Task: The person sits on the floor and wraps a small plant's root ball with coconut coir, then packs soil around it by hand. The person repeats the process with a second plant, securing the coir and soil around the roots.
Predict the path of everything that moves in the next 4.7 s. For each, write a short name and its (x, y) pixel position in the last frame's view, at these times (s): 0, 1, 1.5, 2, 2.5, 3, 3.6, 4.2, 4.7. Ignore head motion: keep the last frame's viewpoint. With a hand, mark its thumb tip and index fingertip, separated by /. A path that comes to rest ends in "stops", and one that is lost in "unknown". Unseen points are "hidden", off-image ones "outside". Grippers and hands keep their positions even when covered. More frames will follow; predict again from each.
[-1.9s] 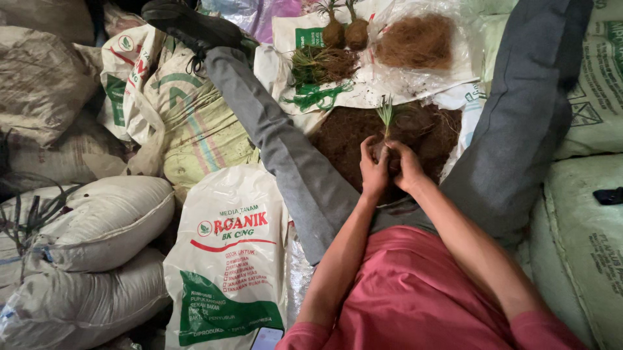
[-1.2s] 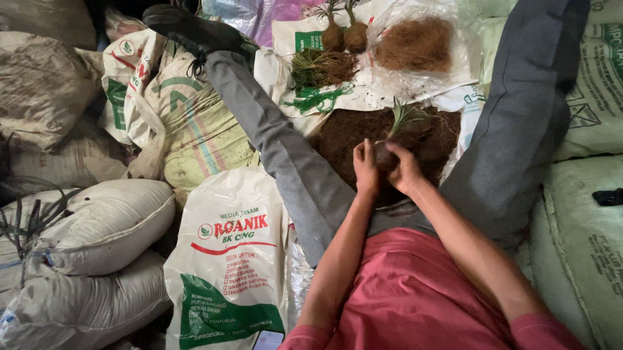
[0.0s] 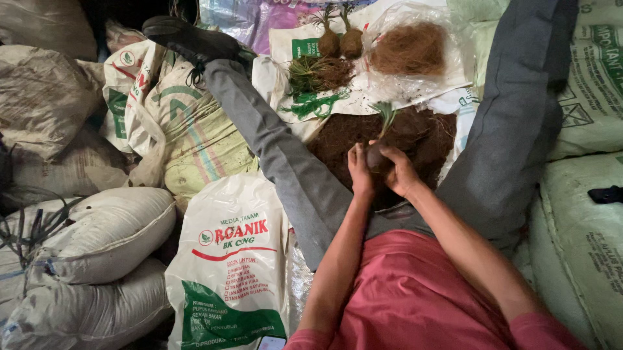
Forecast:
left hand: (359, 146)/(364, 143) (373, 148)/(372, 146) (381, 153)/(370, 141) (362, 147)/(369, 146) (358, 146)/(367, 147) (362, 145)/(362, 143) (358, 144)/(367, 145) (370, 149)/(363, 141) (364, 143)/(356, 137)

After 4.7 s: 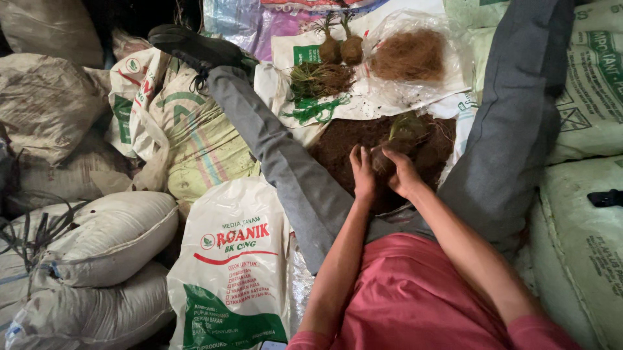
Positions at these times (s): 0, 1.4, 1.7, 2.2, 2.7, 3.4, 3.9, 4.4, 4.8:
left hand: (365, 148)/(357, 142) (373, 152)/(367, 149) (383, 156)/(369, 148) (376, 154)/(370, 149) (371, 152)/(371, 149) (373, 152)/(371, 146) (365, 148)/(367, 148) (376, 153)/(371, 147) (357, 151)/(364, 149)

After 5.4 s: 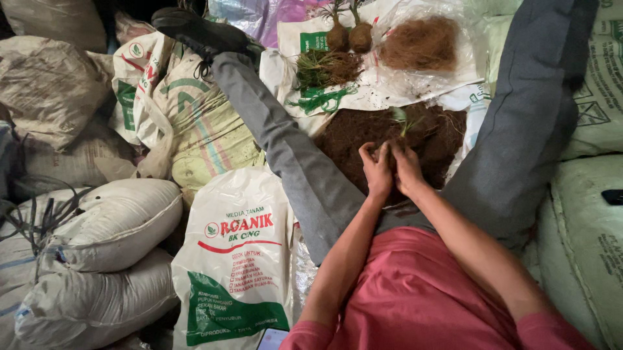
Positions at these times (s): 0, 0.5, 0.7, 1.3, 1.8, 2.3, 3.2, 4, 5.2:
small green plant with soil root ball: (392, 156) (390, 154) (389, 156) (390, 156) (391, 158) (390, 160) (381, 150) (360, 169) (360, 185)
left hand: (384, 149)/(374, 148) (383, 149)/(375, 141) (372, 144)/(374, 140) (371, 144)/(372, 140) (380, 150)/(376, 142) (373, 143)/(380, 141) (370, 141)/(379, 139) (355, 159)/(356, 161) (354, 175)/(356, 175)
right hand: (394, 144)/(388, 145) (397, 143)/(391, 145) (394, 144)/(390, 144) (398, 144)/(387, 148) (392, 146)/(387, 147) (393, 147)/(389, 146) (382, 128)/(379, 138) (385, 159)/(385, 154) (375, 192)/(364, 174)

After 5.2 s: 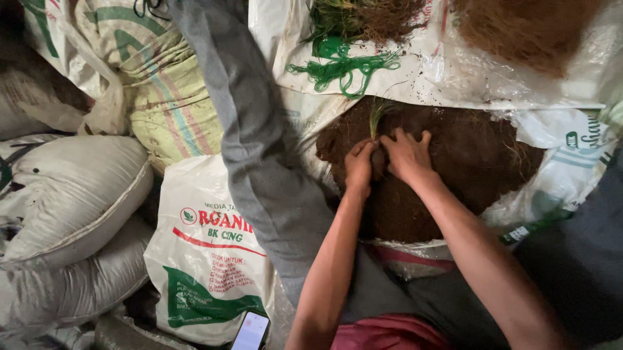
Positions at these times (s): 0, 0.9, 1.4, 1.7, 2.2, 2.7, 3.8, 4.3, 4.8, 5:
small green plant with soil root ball: (377, 157) (383, 165) (380, 178) (384, 175) (388, 164) (399, 153) (425, 138) stops
left hand: (373, 144)/(375, 140) (379, 151)/(385, 154) (373, 166)/(386, 162) (375, 157)/(393, 159) (399, 163)/(383, 148) (389, 144)/(397, 130) (420, 126)/(422, 114) (413, 123)/(431, 120) (409, 117)/(428, 114) (415, 114)/(429, 118)
right hand: (393, 165)/(384, 140) (416, 146)/(420, 134) (396, 173)/(404, 158) (404, 170)/(414, 159) (399, 181)/(402, 159) (416, 157)/(416, 144) (447, 134)/(421, 121) (448, 123)/(430, 120) (456, 124)/(435, 120) (444, 123)/(431, 118)

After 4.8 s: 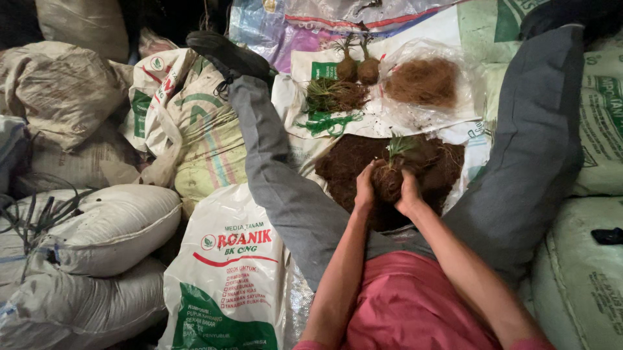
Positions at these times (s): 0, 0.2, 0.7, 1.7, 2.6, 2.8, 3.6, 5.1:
left hand: (371, 165)/(383, 164) (375, 165)/(385, 169) (397, 172)/(390, 165) (377, 164)/(383, 160) (394, 179)/(385, 166) (394, 180)/(384, 167) (386, 178)/(388, 176) (384, 169)/(374, 163)

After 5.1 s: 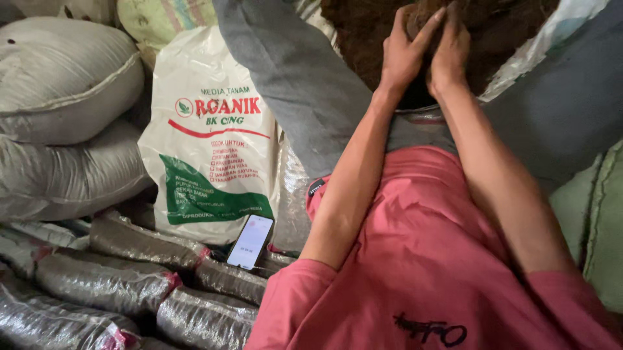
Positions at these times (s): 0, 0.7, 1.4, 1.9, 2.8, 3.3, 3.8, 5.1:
small green plant with soil root ball: (426, 27) (434, 30) (438, 34) (428, 40) (417, 39) (438, 40) (433, 41) (435, 35)
left hand: (438, 18)/(421, 5) (436, 25)/(426, 6) (441, 17)/(438, 7) (434, 20)/(434, 16) (418, 22)/(426, 14) (431, 25)/(431, 5) (414, 17)/(414, 6) (442, 42)/outside
right hand: (457, 10)/(438, 1) (458, 6)/(437, 7) (460, 14)/(447, 7) (446, 21)/(436, 17) (437, 26)/(431, 20) (465, 21)/(444, 18) (456, 21)/(440, 19) (452, 20)/(441, 17)

